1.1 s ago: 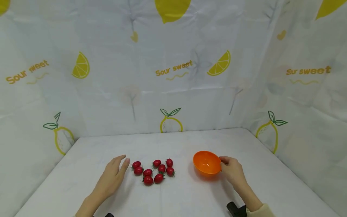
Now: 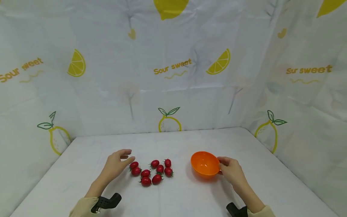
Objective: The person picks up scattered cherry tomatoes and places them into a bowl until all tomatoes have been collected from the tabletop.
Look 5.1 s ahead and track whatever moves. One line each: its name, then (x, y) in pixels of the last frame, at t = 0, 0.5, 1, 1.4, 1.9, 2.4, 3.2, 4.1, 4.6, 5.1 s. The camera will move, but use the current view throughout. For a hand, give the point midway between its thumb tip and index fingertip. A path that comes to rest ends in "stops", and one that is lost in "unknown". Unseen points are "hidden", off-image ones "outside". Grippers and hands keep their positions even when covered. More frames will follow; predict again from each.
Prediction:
red cherry tomato: (134, 165) (134, 165) (134, 165) (134, 164) (134, 164) (133, 163) (152, 153) (190, 159) (196, 164) (199, 167)
left hand: (136, 156) (135, 158) (136, 161) (137, 165) (138, 165) (137, 166) (156, 155) (195, 160) (200, 162) (167, 153)

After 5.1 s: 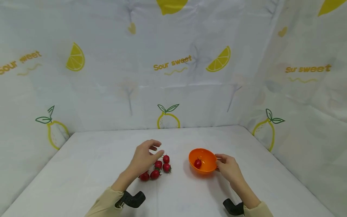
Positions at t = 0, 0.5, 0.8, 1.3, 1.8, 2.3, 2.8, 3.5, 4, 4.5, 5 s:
red cherry tomato: (136, 167) (136, 167) (136, 167) (136, 167) (136, 167) (136, 167) (136, 167) (134, 161) (138, 155) (152, 154) (171, 155)
left hand: (166, 149) (139, 160) (138, 162) (137, 164) (139, 166) (140, 166) (142, 168) (139, 162) (143, 156) (157, 154) (177, 156)

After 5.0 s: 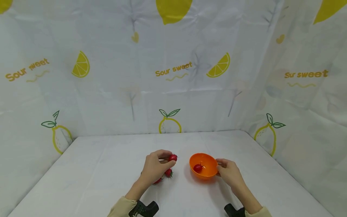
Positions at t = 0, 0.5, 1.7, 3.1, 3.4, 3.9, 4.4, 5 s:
red cherry tomato: (172, 158) (191, 163) (199, 166) stops
left hand: (178, 159) (197, 163) (199, 163) (197, 161) (184, 160) (151, 165) (148, 175) (151, 178)

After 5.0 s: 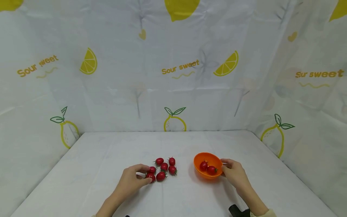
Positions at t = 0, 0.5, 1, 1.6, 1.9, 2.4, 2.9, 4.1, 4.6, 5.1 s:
red cherry tomato: (151, 178) (151, 178) (150, 177) (151, 176) (151, 176) (153, 175) (155, 174) (187, 162) (193, 162) (197, 164)
left hand: (155, 176) (157, 179) (157, 179) (156, 177) (157, 177) (158, 176) (161, 174) (194, 164) (200, 163) (204, 165)

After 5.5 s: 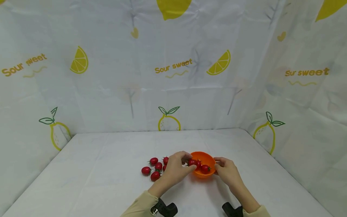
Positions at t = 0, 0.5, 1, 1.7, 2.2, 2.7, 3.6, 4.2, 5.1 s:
red cherry tomato: (192, 163) (193, 163) (193, 164) (199, 170) stops
left hand: (199, 163) (199, 164) (199, 164) (201, 164) (173, 156) (146, 163) (148, 166) (150, 168) (152, 170)

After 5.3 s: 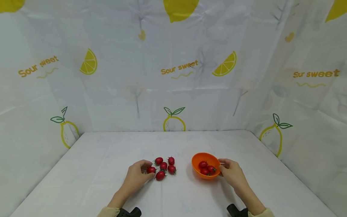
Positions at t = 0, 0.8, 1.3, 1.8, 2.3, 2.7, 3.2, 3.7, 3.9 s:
red cherry tomato: (151, 170) (150, 168) (149, 166) (154, 161) (170, 158) (182, 159) (189, 162) (193, 164) (194, 163)
left hand: (157, 170) (156, 169) (155, 166) (160, 161) (177, 159) (189, 160) (197, 162) (201, 164) (202, 164)

